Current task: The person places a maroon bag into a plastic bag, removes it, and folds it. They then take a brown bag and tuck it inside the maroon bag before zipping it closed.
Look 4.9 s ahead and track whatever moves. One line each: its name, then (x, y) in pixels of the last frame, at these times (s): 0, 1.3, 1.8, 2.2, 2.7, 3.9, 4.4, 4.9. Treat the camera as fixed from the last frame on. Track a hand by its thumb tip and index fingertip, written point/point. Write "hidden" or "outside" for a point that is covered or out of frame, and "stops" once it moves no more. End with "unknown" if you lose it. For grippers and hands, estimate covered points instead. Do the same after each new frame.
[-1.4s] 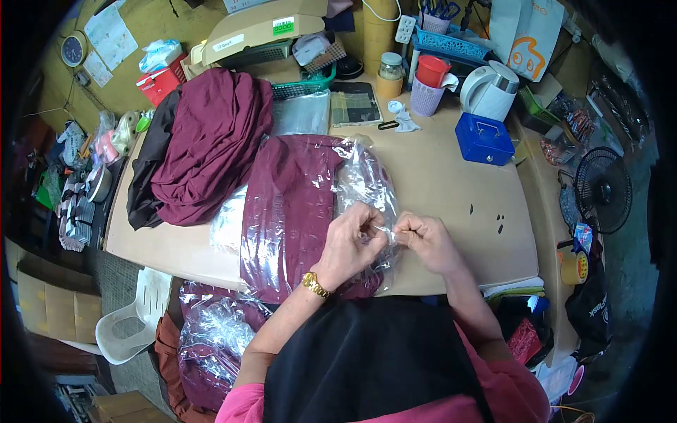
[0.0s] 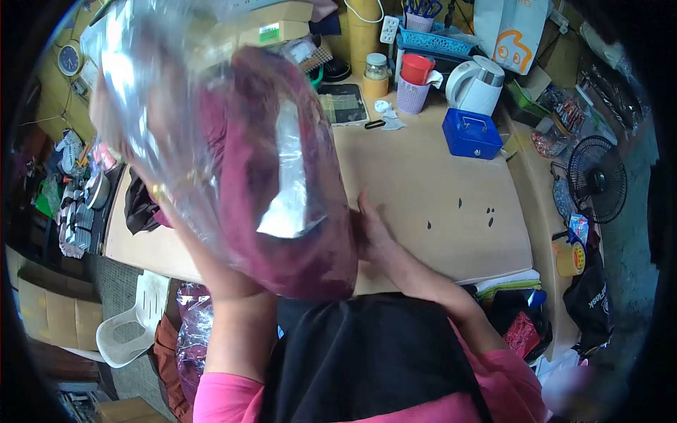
maroon fabric cover in clear plastic bag: (270, 169) (370, 208) (374, 208) (373, 208) (369, 208) (365, 207) (361, 209) (367, 202)
left hand: (158, 101)/(170, 85) (246, 179)/(243, 192) (218, 205)/(218, 212) (262, 220)/(261, 218) (250, 226)/(257, 229) (284, 199)/(267, 178) (276, 203)/(259, 185) (276, 203)/(260, 185)
right hand: (361, 188)/(328, 191) (417, 206)/(428, 180) (424, 212)/(438, 191) (424, 212)/(438, 191) (424, 210)/(438, 190) (380, 147)/(386, 133) (398, 121)/(403, 124) (357, 226)/(357, 199)

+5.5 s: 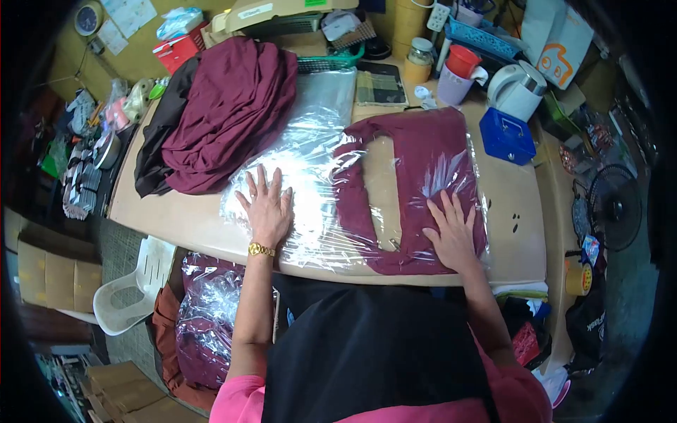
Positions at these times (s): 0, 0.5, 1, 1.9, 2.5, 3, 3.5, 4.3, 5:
maroon fabric cover in clear plastic bag: (402, 192) (401, 198) (331, 162) (213, 346) (228, 340) (219, 344) (213, 326) stops
maroon and dark brown fabric cover: hidden hidden hidden hidden hidden hidden hidden (212, 107) (323, 192)
small black thread snips: (413, 108) (413, 108) (413, 108) (413, 108) (413, 108) (413, 108) (413, 108) (413, 108) (427, 125)
left hand: (287, 189)/(274, 168) (266, 183)/(254, 167) (249, 193)/(266, 173) (204, 377)/(187, 375) (225, 332)/(210, 338) (261, 336)/(225, 323) (195, 285)/(194, 292) (222, 114)/(212, 111) (361, 236)/(354, 199)
right hand: (428, 225)/(435, 202) (284, 200)/(278, 172) (551, 87)/(535, 74) (221, 280)/(210, 277) (266, 303)/(245, 292) (248, 286)/(228, 271) (257, 293)/(245, 285) (403, 130)/(405, 109) (434, 131)/(431, 121)

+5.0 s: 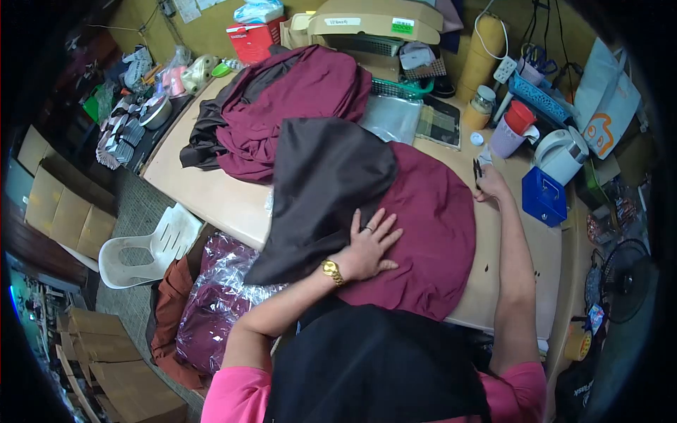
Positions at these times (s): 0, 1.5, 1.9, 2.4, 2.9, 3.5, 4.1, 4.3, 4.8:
maroon and dark brown fabric cover: (376, 211) (451, 251) (452, 249) (454, 251) (456, 249) (460, 249) (460, 247) (459, 248) (454, 250)
small black thread snips: (477, 171) (424, 198) (458, 220) (441, 238) (446, 217) (430, 220) (427, 218) (423, 217) (455, 208)
left hand: (400, 261)/(403, 225) (397, 222)/(391, 183) (351, 197)/(337, 173) (402, 215)/(405, 216) (394, 206)/(397, 217) (406, 208)/(402, 223) (402, 205)/(400, 222) (402, 206)/(399, 223) (334, 188)/(346, 200)
right hand: (482, 178)/(481, 169) (400, 207)/(398, 201) (437, 211)/(443, 214) (419, 231)/(428, 226) (437, 223)/(450, 203) (434, 226)/(449, 221) (432, 224)/(444, 222) (432, 225)/(441, 225) (433, 202)/(436, 209)

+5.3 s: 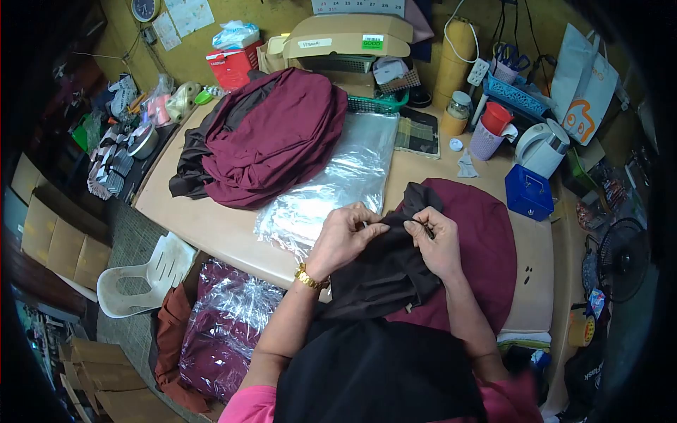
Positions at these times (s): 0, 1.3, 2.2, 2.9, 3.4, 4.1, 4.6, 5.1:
maroon and dark brown fabric cover: (434, 257) (440, 254) (440, 255) (435, 257) (431, 257) (426, 230) (431, 219) (433, 216)
small black thread snips: (427, 229) (399, 230) (395, 230) (430, 219) (474, 197) hidden hidden (394, 225)
left hand: (379, 227)/(378, 210) (376, 219)/(381, 224) (374, 219)/(378, 227) (334, 209)/(331, 186) (282, 198)/(294, 214) (310, 210)/(311, 227) (354, 252)/(343, 260) (336, 268)/(336, 281)
right hand: (406, 219)/(413, 227) (402, 235)/(413, 226) (402, 238)/(415, 234) (413, 212)/(417, 221) (456, 188)/(455, 196) (450, 218)/(447, 199) (385, 229)/(377, 219) (385, 217)/(386, 216)

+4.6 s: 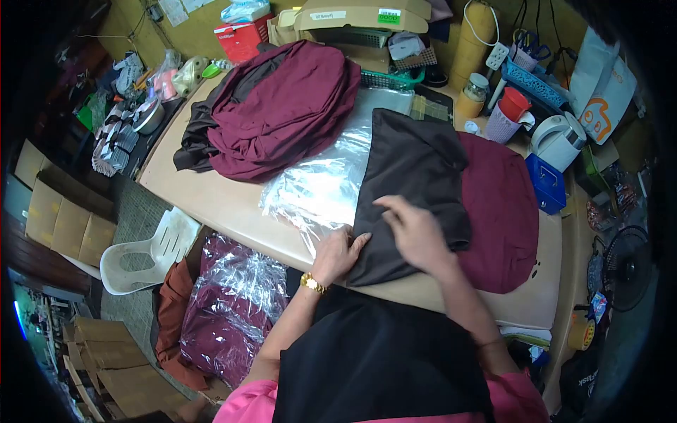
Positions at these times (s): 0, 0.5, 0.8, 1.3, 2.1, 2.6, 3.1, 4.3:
maroon and dark brown fabric cover: (444, 201) (446, 198) (449, 198) (453, 200) (449, 202) (450, 202) (452, 195) (461, 190)
small black thread snips: hidden (405, 205) (403, 206) (406, 213) (376, 246) (377, 239) (405, 200) (406, 236)
left hand: (362, 231)/(350, 238) (343, 246)/(342, 260) (332, 231)/(339, 241) (352, 244)/(347, 244) (352, 244)/(354, 246) (345, 240)/(348, 246) (364, 252)/(355, 259) (376, 234)/(380, 221)
right hand: (397, 208)/(389, 197) (396, 196)/(397, 194) (398, 197)/(397, 196) (393, 206)/(397, 202) (381, 249)/(382, 236) (380, 239)/(390, 226) (398, 200)/(408, 189) (389, 232)/(394, 230)

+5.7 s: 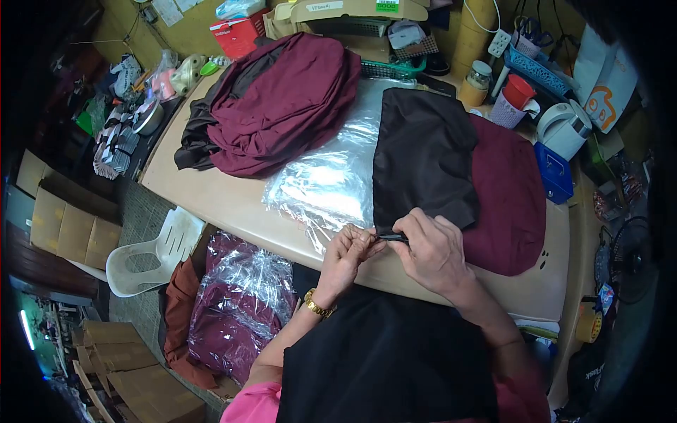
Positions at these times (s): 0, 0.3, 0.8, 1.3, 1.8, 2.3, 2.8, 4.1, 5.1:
maroon and dark brown fabric cover: (460, 182) (460, 183) (461, 183) (462, 183) (465, 184) (467, 181) (462, 179) (452, 221) (447, 222)
small black thread snips: (391, 237) (384, 236) (389, 230) (414, 220) (415, 227) (397, 231) (441, 215) (473, 201) (478, 221)
left hand: (363, 230)/(371, 236) (367, 231)/(373, 236) (369, 231)/(373, 239) (366, 240)/(362, 224) (370, 222)/(377, 223) (373, 220)/(383, 225) (320, 218)/(335, 223) (395, 290)/(414, 261) unknown
right hand: (397, 242)/(401, 228) (392, 241)/(400, 235) (398, 233)/(404, 226) (392, 214)/(403, 219) (395, 219)/(404, 220) (409, 231)/(411, 231) (427, 223)/(440, 208) (472, 202)/(471, 186) (467, 212)/(467, 214)

